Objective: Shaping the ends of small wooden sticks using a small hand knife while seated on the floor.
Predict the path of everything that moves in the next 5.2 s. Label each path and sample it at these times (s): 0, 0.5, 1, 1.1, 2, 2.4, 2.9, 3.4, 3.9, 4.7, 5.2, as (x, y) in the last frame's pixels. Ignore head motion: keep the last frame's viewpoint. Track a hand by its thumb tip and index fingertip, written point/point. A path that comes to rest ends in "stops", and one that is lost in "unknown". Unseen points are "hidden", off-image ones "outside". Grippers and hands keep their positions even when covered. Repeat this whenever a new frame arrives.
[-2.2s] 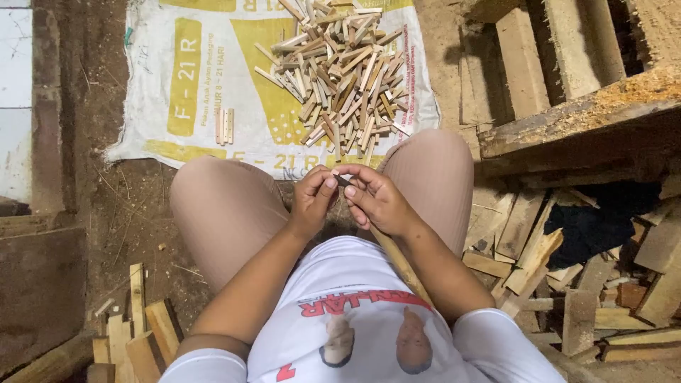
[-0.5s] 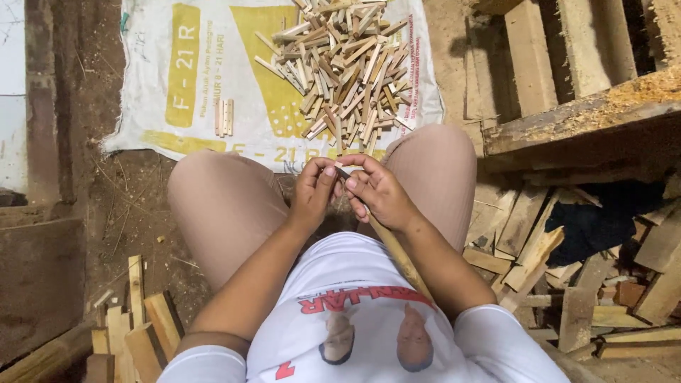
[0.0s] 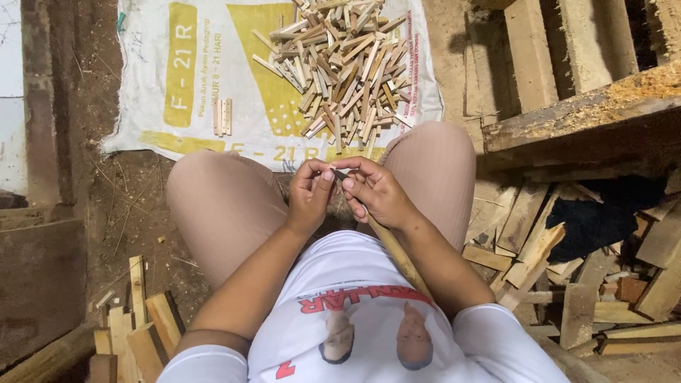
knife with long wooden handle: (384, 235) (379, 235) (391, 231) (385, 232) (392, 229) (417, 219) (391, 228) (387, 234) (387, 231) (391, 232) (383, 235)
small pinkish wooden stick: (331, 179) (326, 178) (321, 175) (323, 173) (329, 167) (360, 170) (342, 175) (336, 175) (335, 174) (344, 177) (330, 176)
left hand: (326, 172)/(329, 170) (324, 171)/(325, 171) (311, 161)/(329, 163) (316, 163)/(333, 167) (304, 147)/(304, 134) (338, 188)/(341, 174) (337, 174)/(332, 156) (337, 175)/(336, 158) (337, 174)/(336, 158) (339, 174)/(336, 162) (328, 167)/(334, 168)
right hand: (348, 181)/(337, 164) (344, 180)/(333, 162) (358, 169)/(349, 151) (350, 172)/(340, 151) (358, 173)/(355, 153) (384, 149)/(388, 127) (356, 168)/(349, 150) (346, 174)/(341, 155) (343, 174)/(337, 155) (352, 168)/(342, 154) (343, 179)/(336, 156)

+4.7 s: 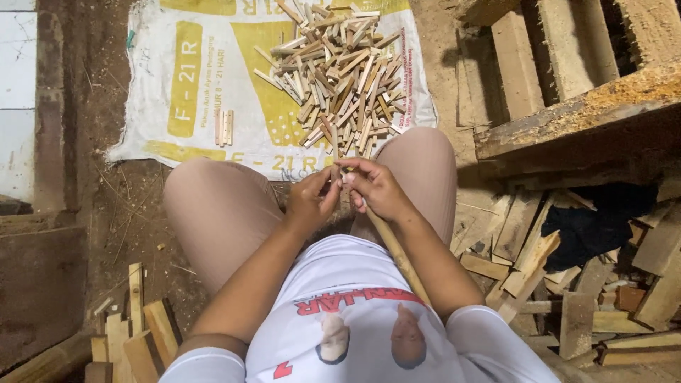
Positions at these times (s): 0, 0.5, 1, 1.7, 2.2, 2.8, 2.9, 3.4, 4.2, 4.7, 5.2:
small pinkish wooden stick: (343, 183) (329, 183) (328, 183) (328, 183) (332, 184) (330, 186) (335, 183) (329, 184) stops
left hand: (337, 181)/(335, 168) (326, 173)/(333, 175) (325, 172)/(326, 181) (322, 173)/(326, 181) (327, 180)/(329, 189) (323, 177)/(327, 186) (327, 181)/(333, 187) (326, 172)/(335, 190) (321, 171)/(331, 188) (320, 165)/(329, 169) (325, 173)/(327, 172)
right hand: (350, 175)/(340, 161) (341, 185)/(335, 163) (344, 185)/(334, 167) (343, 186)/(332, 166) (342, 184)/(333, 166) (339, 184)/(329, 169) (350, 176)/(341, 162) (341, 182)/(333, 165) (341, 181)/(331, 165) (342, 178)/(335, 158) (339, 181)/(332, 163)

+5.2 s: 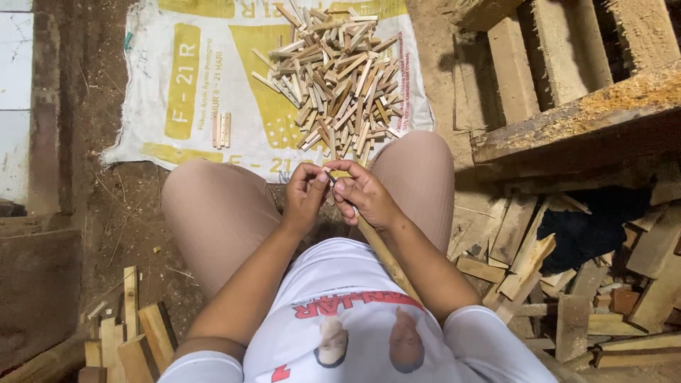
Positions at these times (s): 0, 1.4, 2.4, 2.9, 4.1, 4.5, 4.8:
knife with long wooden handle: (373, 238) (379, 235) (375, 238) (391, 204) (278, 186) (300, 186) (319, 184)
small pinkish wooden stick: (327, 184) (319, 186) (326, 186) (290, 193) (238, 148) (214, 135) (220, 137)
left hand: (323, 175)/(325, 174) (309, 171)/(326, 173) (320, 174)/(330, 192) (290, 176)/(291, 166) (241, 163)/(239, 160) (231, 151)/(216, 143) (292, 135)/(288, 129)
right hand: (337, 183)/(330, 165) (346, 177)/(339, 162) (339, 184)/(330, 164) (367, 120)/(353, 137) (247, 148)/(250, 151) (271, 151)/(275, 153) (302, 124)/(303, 140)

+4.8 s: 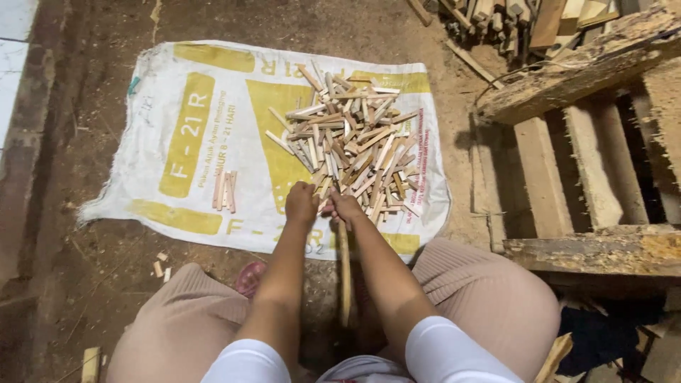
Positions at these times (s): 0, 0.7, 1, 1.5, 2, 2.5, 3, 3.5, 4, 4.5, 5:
knife with long wooden handle: (345, 253) (410, 250) (474, 339) outside outside outside (453, 373) outside (470, 377) outside outside
small pale tan wooden stick: hidden (344, 174) (389, 215) (402, 307) (406, 311) (405, 313) (405, 305) (406, 306) (409, 308) (399, 301) (401, 303)
left hand: (318, 197)/(313, 188) (357, 189)/(341, 173) (403, 251)/(384, 211) (405, 315)/(408, 289) (409, 314)/(415, 297) (406, 316)/(413, 298) (406, 309)/(408, 289) (404, 309)/(411, 291) (413, 316)/(420, 296) (399, 301)/(397, 299) (401, 303)/(398, 300)
right hand: (332, 188)/(329, 202) (412, 162)/(404, 152) (456, 244)/(445, 211) (433, 320)/(420, 290) (418, 322)/(411, 290) (418, 323)/(411, 291) (420, 309)/(411, 285) (423, 319)/(415, 287) (440, 302)/(431, 276) (427, 327)/(416, 295) (427, 330)/(416, 297)

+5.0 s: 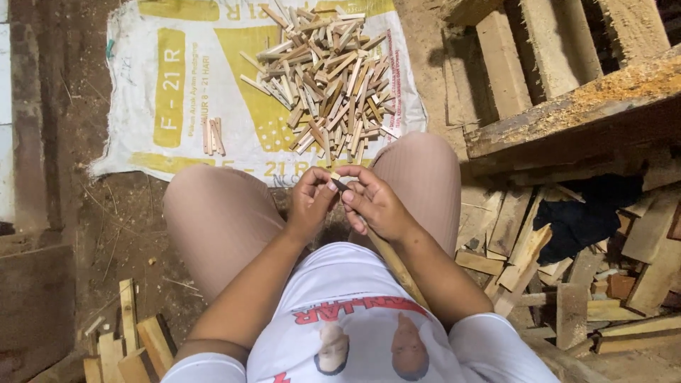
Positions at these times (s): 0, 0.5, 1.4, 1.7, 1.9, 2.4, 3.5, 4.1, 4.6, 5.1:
left hand: (332, 182)/(332, 181) (334, 191)/(337, 187) (331, 177)/(341, 187) (333, 179)/(343, 189) (333, 181)/(343, 189) (323, 173)/(337, 166) (330, 184)/(333, 183) (326, 182)/(328, 182) (327, 176)/(338, 182) (334, 180)/(342, 191)
right hand: (348, 193)/(339, 170) (359, 179)/(350, 164) (347, 191)/(338, 169) (353, 190)/(342, 170) (346, 195)/(338, 172) (359, 182)/(351, 161) (351, 188)/(342, 169) (348, 187)/(338, 171) (350, 189)/(340, 166) (355, 183)/(344, 166)

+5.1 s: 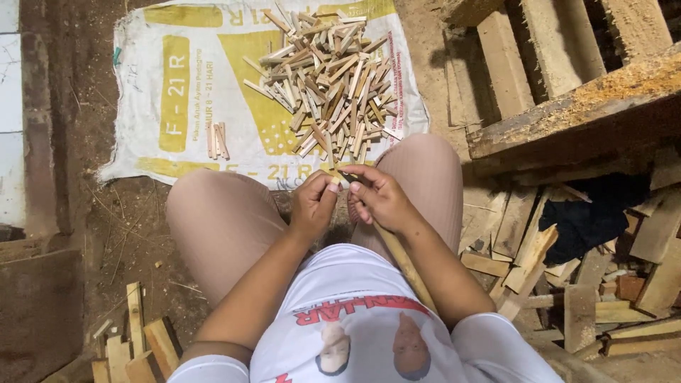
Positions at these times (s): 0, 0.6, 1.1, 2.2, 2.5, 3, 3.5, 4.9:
knife with long wooden handle: (390, 240) (396, 239) (406, 238) (387, 242) (388, 242) (398, 238) (383, 246) (385, 241)
small pale tan wooden stick: (335, 186) (331, 200) (334, 173) (338, 183) (337, 183) (334, 178) (333, 181) (334, 185)
left hand: (335, 182)/(343, 192) (323, 176)/(335, 182) (315, 165)/(309, 156) (337, 188)/(332, 171) (337, 188)/(332, 171) (332, 181)/(335, 173) (331, 178)/(332, 180) (330, 181)/(330, 184)
right hand: (356, 184)/(345, 167) (365, 179)/(357, 162) (366, 182)/(368, 158) (350, 186)/(345, 166) (348, 185)/(343, 166) (368, 175)/(360, 158) (346, 189)/(339, 169) (354, 184)/(343, 168)

